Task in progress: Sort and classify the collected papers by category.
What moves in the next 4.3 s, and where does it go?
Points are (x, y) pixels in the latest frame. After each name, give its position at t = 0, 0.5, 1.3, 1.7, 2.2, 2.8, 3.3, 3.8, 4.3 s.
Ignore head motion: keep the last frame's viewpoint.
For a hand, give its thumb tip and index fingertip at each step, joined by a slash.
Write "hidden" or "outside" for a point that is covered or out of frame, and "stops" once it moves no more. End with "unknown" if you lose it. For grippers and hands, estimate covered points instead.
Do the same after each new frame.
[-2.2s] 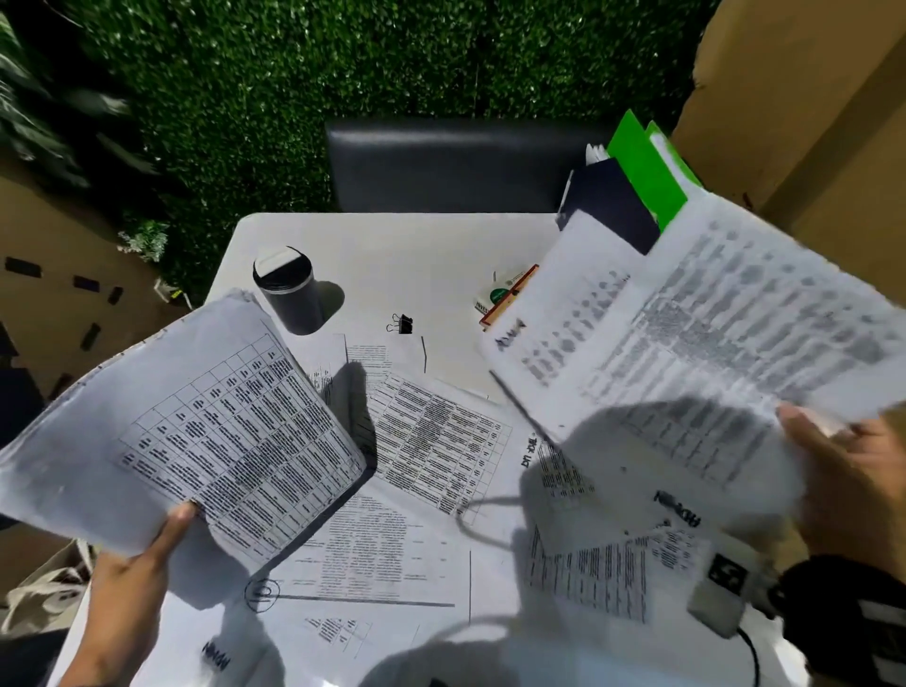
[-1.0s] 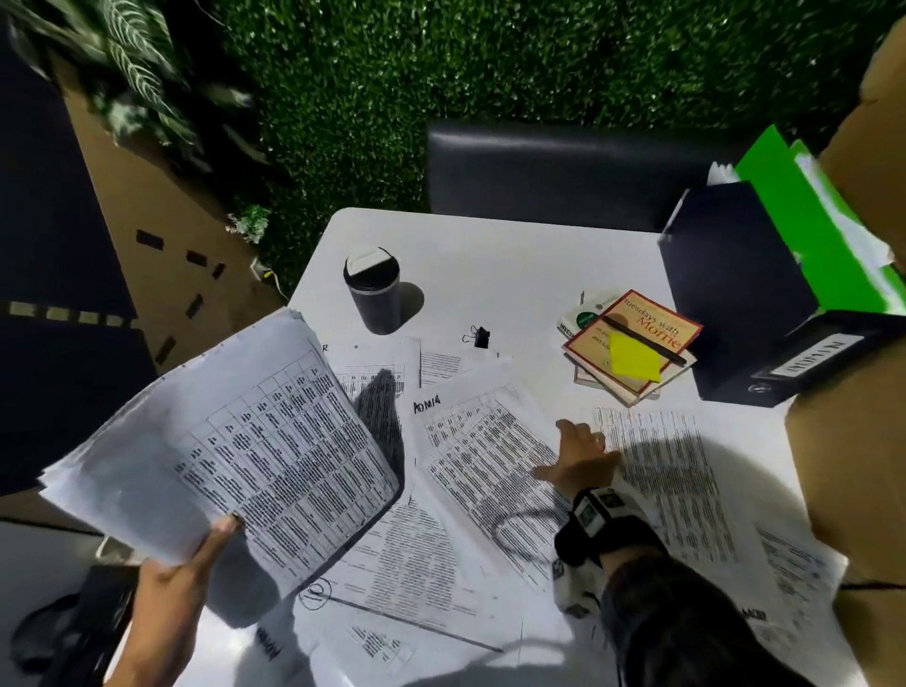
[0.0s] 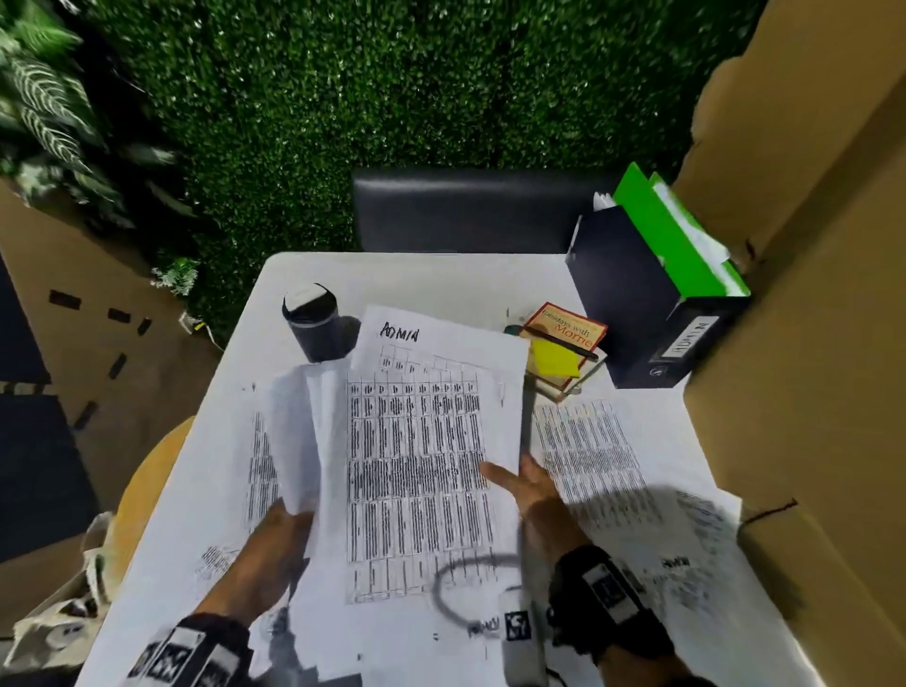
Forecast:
thick stack of printed papers: (319, 475) (432, 472) (439, 517) (450, 507) (449, 482) (424, 470) (310, 471) (337, 477) (339, 485)
left hand: (348, 505)/(348, 500) (398, 515)/(389, 462) (403, 554)/(388, 492) (403, 546)/(397, 507) (408, 513)/(393, 469) (401, 487)/(386, 483) (294, 497)/(264, 474) (322, 507)/(294, 480) (318, 514)/(297, 492)
right hand: (473, 457)/(482, 446) (494, 487)/(516, 480) (522, 436)/(515, 437) (556, 448)/(538, 437) (498, 502)/(529, 504) (496, 528)/(502, 493) (626, 527)/(692, 501) (656, 523)/(659, 518) (646, 517)/(645, 495)

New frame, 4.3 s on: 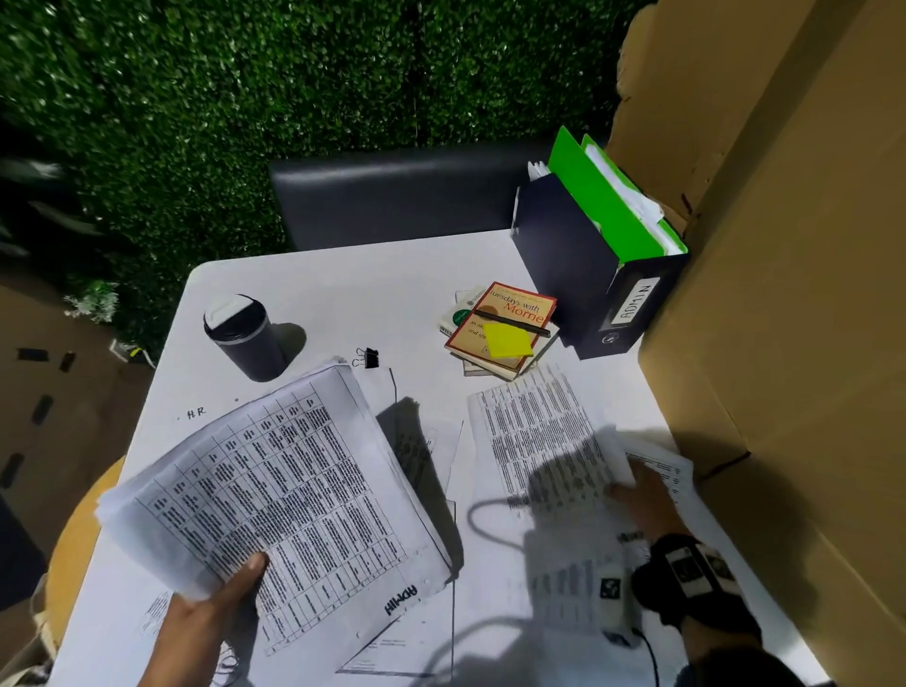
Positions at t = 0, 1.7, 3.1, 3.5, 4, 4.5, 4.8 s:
thick stack of printed papers: (283, 513) (311, 512) (372, 497) (345, 498) (156, 567) outside outside
printed sheets marked ADMIN: (552, 460) (430, 517) hidden hidden hidden hidden hidden
printed sheets marked H.R.: (235, 488) (235, 488) (235, 488) (235, 488) (252, 483) (301, 482) (345, 562)
left hand: (260, 551)/(238, 528) (327, 511)/(351, 526) (323, 546)/(311, 504) (266, 521)/(277, 528) unknown
right hand: (610, 489)/(607, 466) (496, 533)/(505, 527) (401, 532)/(418, 496) (407, 553)/(395, 524) (280, 484)/(322, 461) (359, 446)/(360, 447) (354, 532)/(374, 484)

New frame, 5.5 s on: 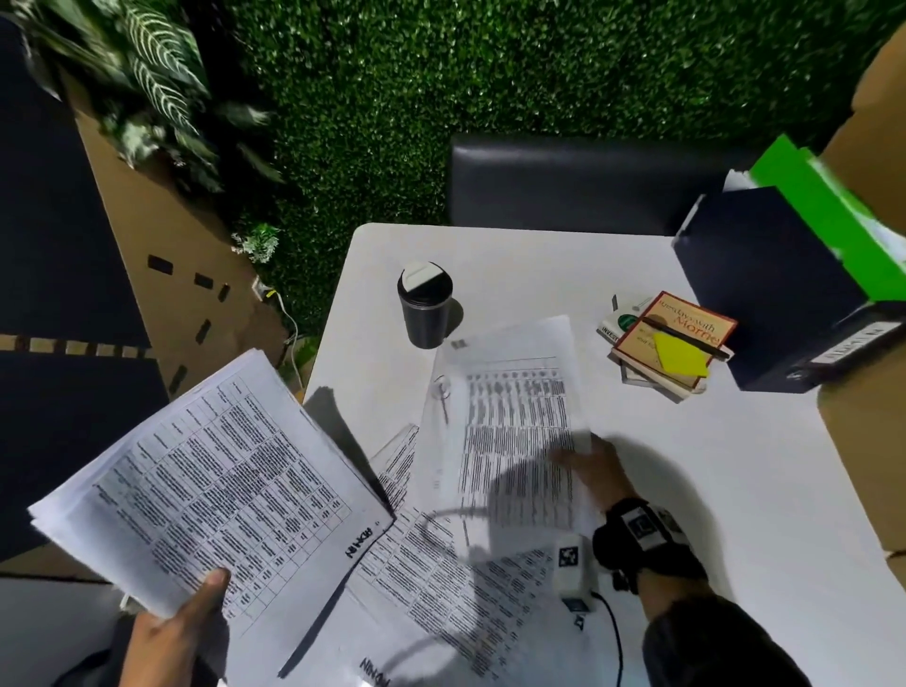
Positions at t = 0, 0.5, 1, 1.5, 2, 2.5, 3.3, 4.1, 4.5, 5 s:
thick stack of printed papers: (219, 510) (230, 513) (305, 461) (322, 416) (453, 484) (448, 487) (452, 474) (453, 471) (307, 401) (167, 490)
printed sheets marked H.R.: (510, 432) (492, 436) (495, 450) (461, 426) hidden hidden hidden hidden hidden hidden
printed sheets marked TASK LIST: (474, 602) (474, 602) (474, 602) (474, 602) (474, 602) (474, 602) (474, 602) (474, 602) (527, 599) (521, 514)
left hand: (233, 564)/(210, 593) (236, 572)/(216, 594) (298, 514)/(276, 504) (336, 446)/(373, 451) (412, 521)/(386, 442) (421, 539)/(386, 462) (404, 497)/(390, 447) (418, 514)/(415, 497) (308, 461)/(300, 438) (158, 590)/(144, 568)
right hand: (544, 457)/(553, 450) (523, 460)/(550, 452) (542, 461)/(537, 467) (499, 477)/(537, 512) (506, 507)/(526, 473) (571, 419)/(523, 424) (542, 519)/(542, 512) (513, 487)/(515, 474) (567, 603)/(594, 533) (555, 505)/(558, 499)

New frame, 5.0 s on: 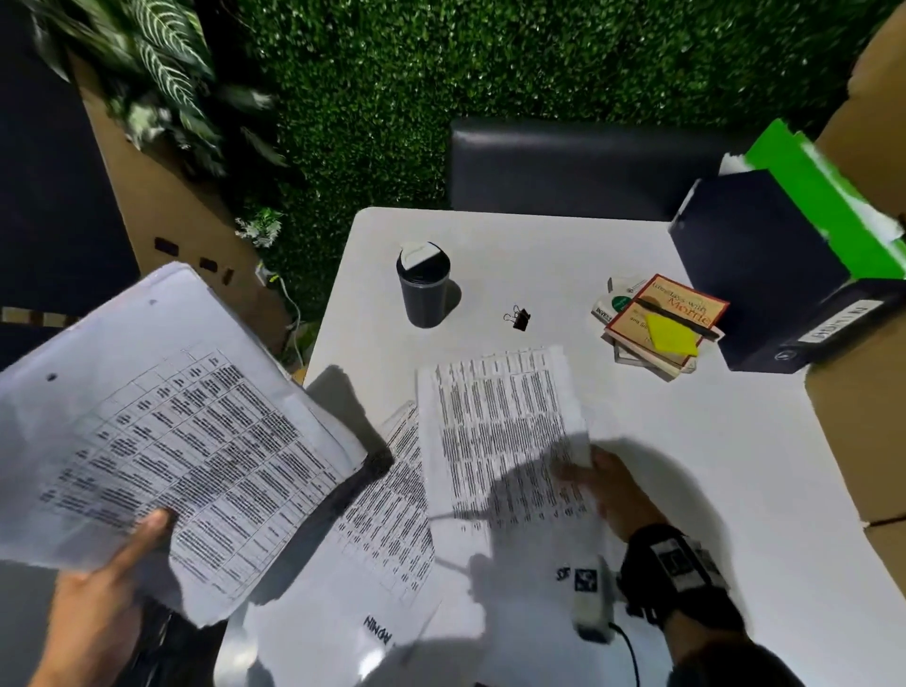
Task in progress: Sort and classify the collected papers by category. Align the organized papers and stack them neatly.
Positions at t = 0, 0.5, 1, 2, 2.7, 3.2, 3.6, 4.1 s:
thick stack of printed papers: (177, 446) (114, 486) (133, 475) (83, 492) (486, 467) (555, 463) (555, 458) (564, 430)
printed sheets marked TASK LIST: (507, 467) (512, 449) (464, 388) (320, 536) (553, 492) hidden hidden hidden
left hand: (169, 538)/(157, 514) (122, 560)/(146, 625) (142, 547)/(129, 545) (95, 588)/(94, 587) (434, 470)/(431, 485) (518, 489)/(503, 442) (507, 445)/(504, 426) (484, 435)/(487, 406)
right hand: (543, 468)/(547, 466) (557, 470)/(609, 471) (538, 384)/(546, 358) (388, 493)/(373, 464) (542, 465)/(551, 437) (582, 496)/(595, 460) (591, 466)/(585, 421) (705, 503)/(661, 445)

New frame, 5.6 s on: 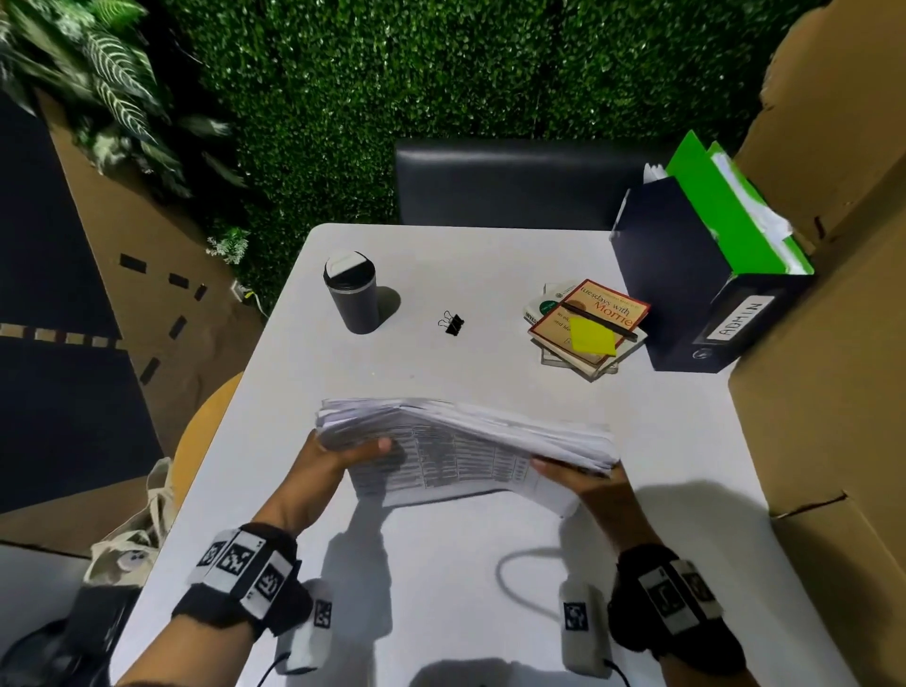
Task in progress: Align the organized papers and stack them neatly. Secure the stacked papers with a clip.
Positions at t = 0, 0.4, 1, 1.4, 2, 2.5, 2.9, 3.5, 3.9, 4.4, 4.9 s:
thick stack of printed papers: (464, 453) (453, 474) (457, 441) (450, 475) (439, 420) (426, 474) (422, 493) (426, 463) (424, 473) (419, 495) (421, 495)
black binder clip: (453, 324) (453, 324) (453, 324) (453, 324) (453, 324) (453, 324) (453, 324) (453, 334) (457, 360) (439, 404) (442, 401)
left hand: (390, 449)/(390, 418) (370, 450)/(364, 423) (404, 449)/(401, 407) (411, 467)/(411, 450) (389, 418)/(386, 385) (377, 410)/(380, 406) (368, 425)/(377, 420) (379, 414)/(387, 402) (387, 411)/(396, 402) (390, 418)/(403, 415) (407, 411)/(403, 413)
right hand: (539, 469)/(542, 441) (523, 493)/(538, 472) (536, 431)/(552, 415) (475, 480)/(495, 448) (472, 430)/(482, 427) (447, 471)/(470, 473) (503, 386)/(509, 398) (459, 328)/(448, 322) (461, 345)/(469, 360) (439, 416)/(440, 414) (433, 406)/(445, 394)

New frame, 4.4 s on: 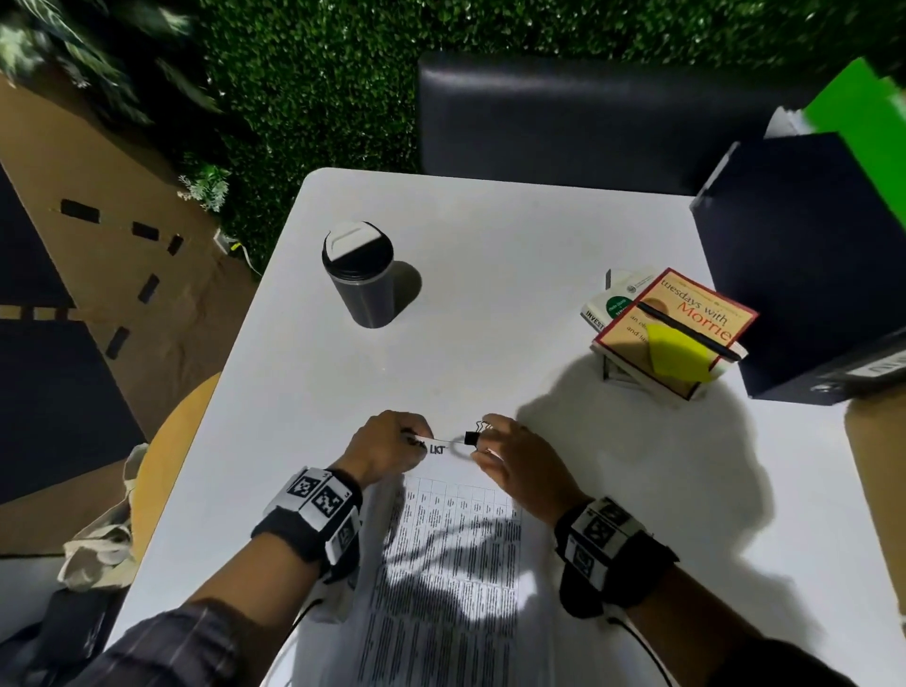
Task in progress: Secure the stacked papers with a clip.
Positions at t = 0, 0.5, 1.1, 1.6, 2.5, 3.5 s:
black binder clip: (474, 436) (478, 432) (467, 432) (458, 449) (464, 466) (466, 430)
left hand: (412, 455)/(429, 455) (435, 451)/(427, 447) (439, 445)/(451, 438) (434, 444)/(440, 441) (447, 455)/(454, 448) (376, 665)/(373, 607)
right hand: (476, 459)/(477, 453) (469, 445)/(483, 425) (462, 410)/(469, 422) (458, 432)/(467, 443) (455, 511)/(457, 481) (518, 680)/(530, 678)

